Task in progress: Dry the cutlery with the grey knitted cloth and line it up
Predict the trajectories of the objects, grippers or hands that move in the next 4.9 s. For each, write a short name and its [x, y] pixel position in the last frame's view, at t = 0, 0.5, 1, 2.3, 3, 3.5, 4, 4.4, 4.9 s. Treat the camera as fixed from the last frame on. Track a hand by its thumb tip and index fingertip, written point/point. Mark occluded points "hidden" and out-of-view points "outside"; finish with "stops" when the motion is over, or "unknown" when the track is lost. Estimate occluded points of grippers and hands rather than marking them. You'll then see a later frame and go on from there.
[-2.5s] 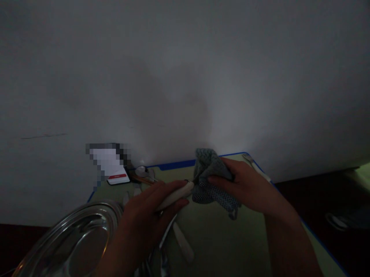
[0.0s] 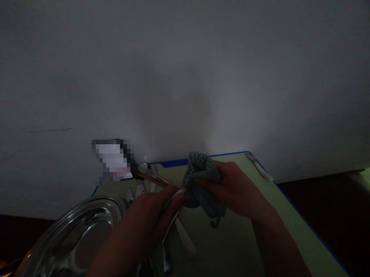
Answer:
grey knitted cloth: [203, 185] [212, 173] [198, 181] [204, 219] [195, 221] [200, 206] [187, 208] [202, 235] [245, 266]
white-handled fork: [178, 195] [168, 191] [160, 196] [177, 195] [173, 197] [181, 194] [163, 191] [176, 202] [203, 238]
left hand: [182, 198]/[183, 207] [169, 198]/[173, 200] [166, 190]/[171, 192] [170, 197]/[174, 198] [178, 203]/[177, 216] [173, 195]/[176, 199] [167, 197]/[169, 212] [180, 209]/[179, 221] [181, 231]/[179, 244]
right hand: [196, 181]/[196, 183] [211, 172]/[208, 173] [208, 171]/[204, 158] [190, 210]/[190, 209] [192, 201]/[186, 212] [203, 208]/[202, 197] [184, 223]/[176, 189] [186, 219]/[188, 215] [222, 259]/[217, 247]

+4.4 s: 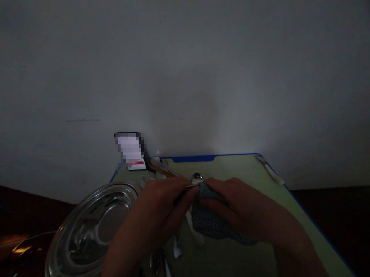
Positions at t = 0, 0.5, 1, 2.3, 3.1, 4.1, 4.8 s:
grey knitted cloth: [214, 217] [254, 245] [230, 231] [239, 237] [240, 240] [239, 245] [231, 227]
white-handled fork: [192, 186] [216, 217] [201, 202] [199, 207] [196, 207] [196, 213] [182, 203]
left hand: [196, 191]/[193, 203] [198, 208]/[194, 221] [200, 199]/[195, 214] [179, 197]/[184, 205] [172, 192]/[183, 198] [195, 225]/[197, 207] [196, 220]/[199, 202]
right hand: [200, 202]/[201, 200] [233, 235]/[228, 229] [211, 215]/[213, 218] [218, 228]/[217, 223] [222, 234]/[215, 222] [224, 239]/[207, 223] [215, 219]/[213, 214]

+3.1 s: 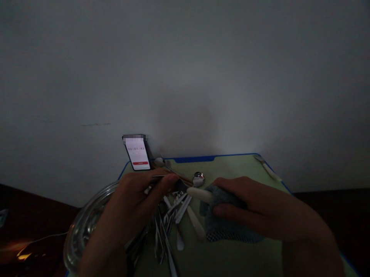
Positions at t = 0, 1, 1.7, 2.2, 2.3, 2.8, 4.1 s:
grey knitted cloth: [228, 216] [228, 219] [221, 207] [228, 161] [228, 160] [217, 160] [223, 211]
white-handled fork: [194, 192] [193, 195] [182, 188] [178, 170] [183, 167] [185, 177] [192, 197]
left hand: [175, 180]/[183, 185] [192, 204]/[194, 188] [192, 198]/[195, 184] [179, 173]/[185, 180] [181, 173]/[184, 180] [180, 180]/[182, 178] [190, 196]/[186, 195]
right hand: [213, 211]/[210, 206] [215, 214]/[203, 206] [208, 199]/[208, 200] [244, 142]/[223, 147] [248, 137]/[223, 140] [233, 140]/[210, 141] [204, 202]/[203, 201]

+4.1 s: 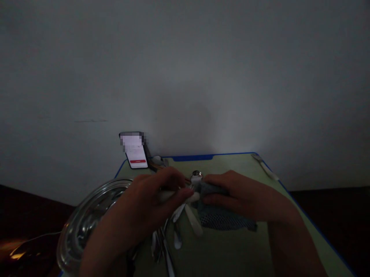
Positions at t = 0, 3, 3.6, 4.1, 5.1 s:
grey knitted cloth: [221, 209] [210, 203] [209, 205] [212, 192] [207, 191]
white-handled fork: [190, 195] [170, 202] [179, 204] [179, 184] [171, 201]
left hand: [187, 194]/[184, 193] [160, 212]/[160, 217] [184, 211]/[188, 216] [186, 194]/[187, 200] [176, 188]/[180, 191]
right hand: [202, 201]/[201, 199] [208, 193]/[193, 181] [198, 195]/[208, 195] [207, 184]/[197, 177] [210, 178]/[208, 190]

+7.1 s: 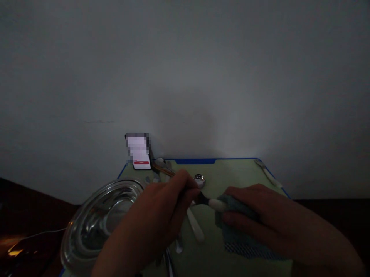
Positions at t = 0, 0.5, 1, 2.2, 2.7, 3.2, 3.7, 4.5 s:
grey knitted cloth: [246, 231] [226, 228] [246, 225] [223, 193] [207, 220] [223, 236] [215, 231] [217, 263]
white-handled fork: [212, 202] [199, 202] [200, 186] [185, 190] [183, 204] [189, 213] [182, 207] [180, 228]
left hand: [193, 191]/[192, 197] [193, 199]/[195, 200] [176, 180]/[178, 166] [183, 191]/[185, 207] [189, 210]/[190, 207] [194, 220]/[194, 211] [186, 213]/[185, 204] [180, 186]/[176, 199]
right hand: [221, 216]/[221, 216] [207, 216]/[206, 217] [223, 206]/[223, 209] [230, 161]/[208, 164] [196, 207]/[196, 214] [198, 223]/[199, 223] [195, 213]/[191, 212] [198, 236]/[189, 227]

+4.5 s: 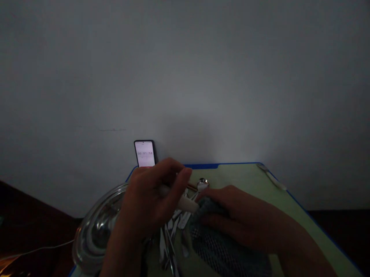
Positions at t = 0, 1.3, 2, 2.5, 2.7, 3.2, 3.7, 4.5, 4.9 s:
grey knitted cloth: [223, 241] [259, 231] [260, 225] [254, 205] [261, 211] [261, 200] [229, 209] [246, 213] [236, 218]
white-handled fork: [188, 204] [208, 208] [200, 191] [208, 192] [212, 195] [217, 187] [194, 181] [214, 190] [209, 194]
left hand: [188, 169]/[184, 183] [210, 229]/[211, 198] [189, 187]/[186, 186] [201, 196]/[196, 206] [204, 198]/[198, 210] [191, 193]/[203, 184] [201, 188]/[202, 194] [202, 197]/[213, 181] [200, 207]/[211, 191]
right hand: [204, 218]/[196, 212] [230, 211]/[227, 206] [230, 218]/[223, 209] [228, 209]/[230, 195] [238, 207]/[233, 194] [242, 185]/[237, 182] [236, 176]/[216, 145] [224, 204]/[223, 197] [215, 207]/[218, 203]

